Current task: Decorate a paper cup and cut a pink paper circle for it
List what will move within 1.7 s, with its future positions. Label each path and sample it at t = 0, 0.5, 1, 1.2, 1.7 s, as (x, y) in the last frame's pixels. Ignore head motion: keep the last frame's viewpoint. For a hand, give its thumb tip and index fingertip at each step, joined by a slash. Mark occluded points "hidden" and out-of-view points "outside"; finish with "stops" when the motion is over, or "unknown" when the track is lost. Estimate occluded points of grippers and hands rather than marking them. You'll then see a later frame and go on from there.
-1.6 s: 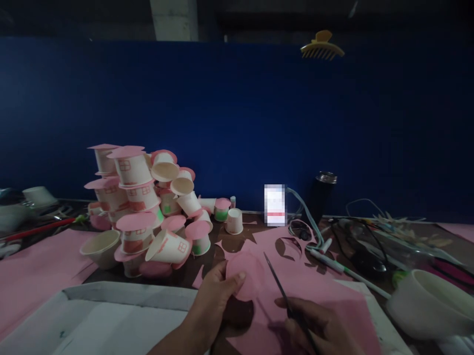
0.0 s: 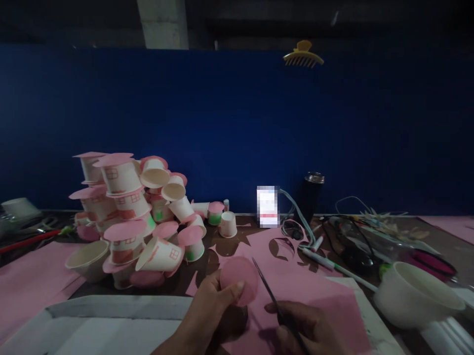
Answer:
pink paper circle: (239, 280) (242, 287) (244, 303) (242, 306) (240, 308)
black scissors: (276, 306) (278, 303) (278, 316) (277, 319) (275, 320)
left hand: (246, 280)/(246, 279) (247, 283)/(248, 285) (252, 304)/(252, 297) (250, 306)/(251, 301) (247, 310)/(248, 306)
right hand: (275, 325)/(266, 313) (275, 321)/(267, 312) (272, 337)/(264, 321) (271, 340)/(263, 325) (270, 343)/(261, 327)

